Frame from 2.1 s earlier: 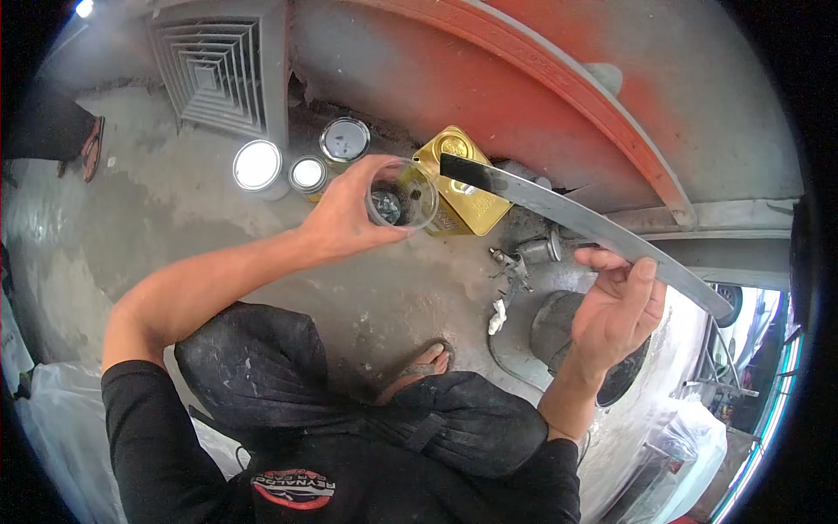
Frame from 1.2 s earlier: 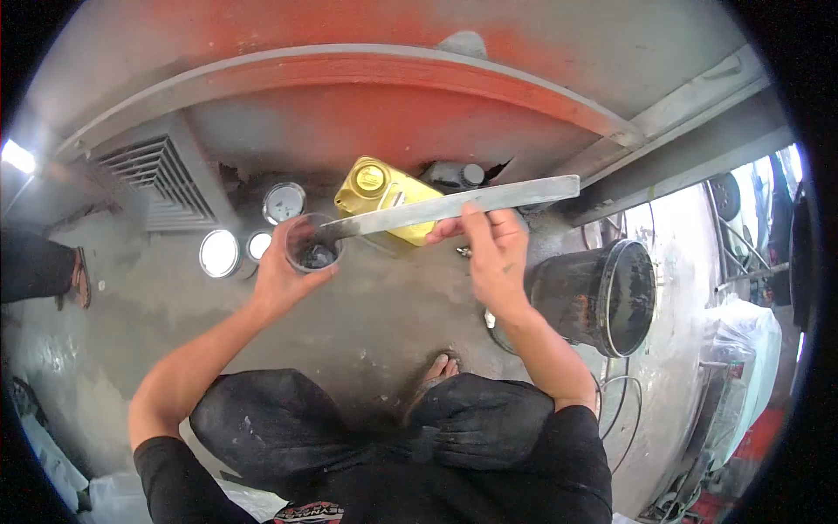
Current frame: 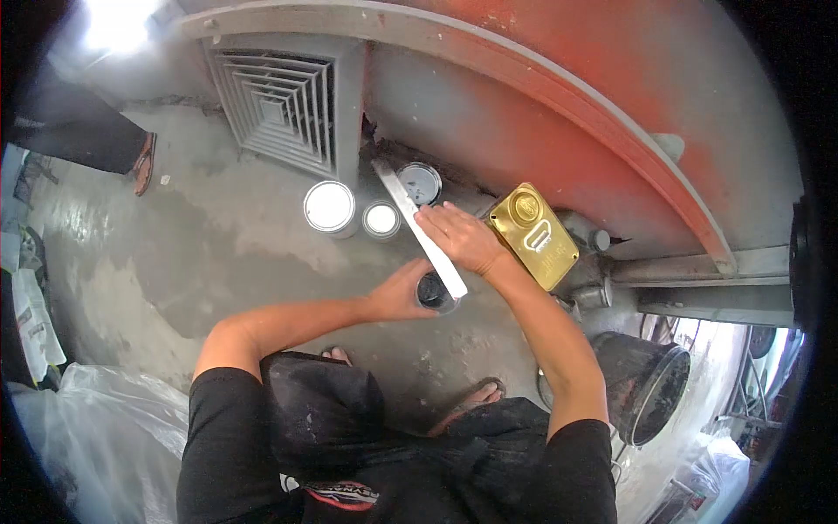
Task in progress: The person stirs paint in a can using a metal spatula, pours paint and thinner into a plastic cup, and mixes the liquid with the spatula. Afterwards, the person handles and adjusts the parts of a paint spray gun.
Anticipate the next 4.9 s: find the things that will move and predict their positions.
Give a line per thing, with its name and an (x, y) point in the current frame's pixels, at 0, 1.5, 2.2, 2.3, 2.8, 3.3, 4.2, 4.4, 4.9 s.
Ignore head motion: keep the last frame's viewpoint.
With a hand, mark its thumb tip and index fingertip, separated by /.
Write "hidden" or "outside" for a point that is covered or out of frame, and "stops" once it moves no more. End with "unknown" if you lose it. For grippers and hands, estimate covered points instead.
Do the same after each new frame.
long metal spatula: (419, 229) (418, 190) stops
metal paint spray gun: (580, 299) (572, 316) (578, 390) (574, 386) (555, 380) (566, 376) (560, 368) (590, 331) (590, 360)
round spray gun cup lid: (606, 293) (606, 293) (566, 331) (597, 352) (584, 355) (565, 259) (544, 246) stops
left hand: (438, 314)/(441, 263) (420, 307)/(430, 257) (598, 374)/(627, 327) (585, 371)/(614, 330) (555, 372)/(594, 333) (563, 287)/(583, 245) (473, 325)/(502, 284) (454, 358)/(479, 316) (458, 352)/(479, 310)
right hand: (435, 238)/(419, 215) (553, 329)/(553, 336) (542, 389)/(551, 366) (536, 388)/(547, 362) (513, 382)/(526, 358) (522, 379)/(532, 363) (554, 365)/(519, 369) (598, 326)/(568, 322) (563, 371)/(554, 364)

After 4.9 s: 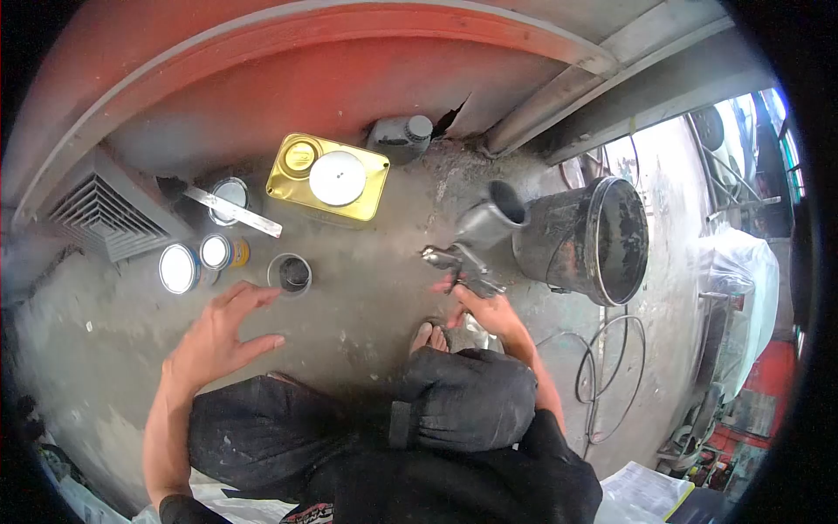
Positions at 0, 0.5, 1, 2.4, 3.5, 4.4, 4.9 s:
metal paint spray gun: (466, 262) (516, 248) (462, 237) (421, 271) (420, 244) (404, 256) (391, 227)
left hand: (281, 344)/(276, 294) (368, 363)/(373, 342) (464, 349)/(474, 341) (446, 358)/(429, 282) (446, 352)/(445, 351) (444, 351)/(445, 352) (398, 323)/(418, 278)
right hand: (458, 284)/(449, 280) (558, 276)/(483, 276) (532, 267)/(426, 273) (490, 276)/(398, 308) (471, 256)/(402, 283) (443, 280)/(389, 277) (383, 312)/(383, 304)

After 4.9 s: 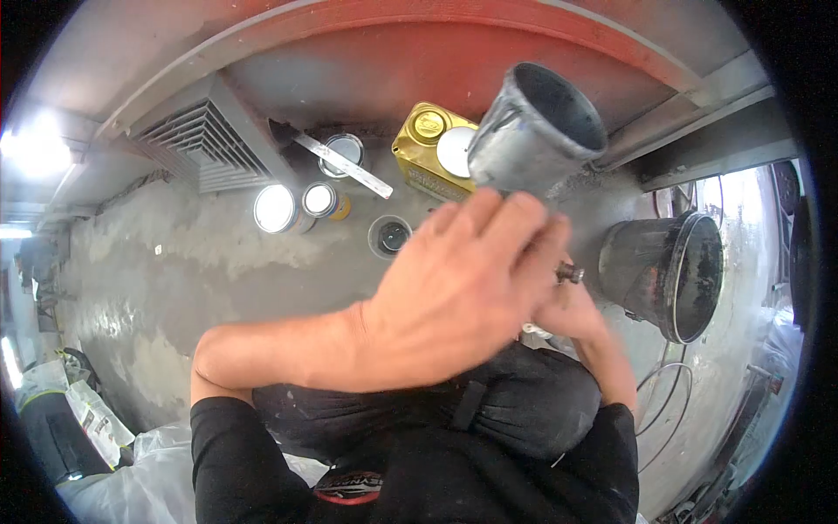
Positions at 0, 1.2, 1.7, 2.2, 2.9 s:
metal paint spray gun: (530, 196) (417, 138) (395, 165) (393, 135) (410, 165)
left hand: (527, 280)/(556, 241) (440, 411)/(449, 377) (439, 327)/(437, 312) (400, 272)/(394, 231) (430, 375)/(439, 342)
right hand: (501, 276)/(498, 272) (439, 144)/(408, 188) (399, 203)/(391, 218) (418, 260)/(419, 236) (414, 202)/(398, 205)

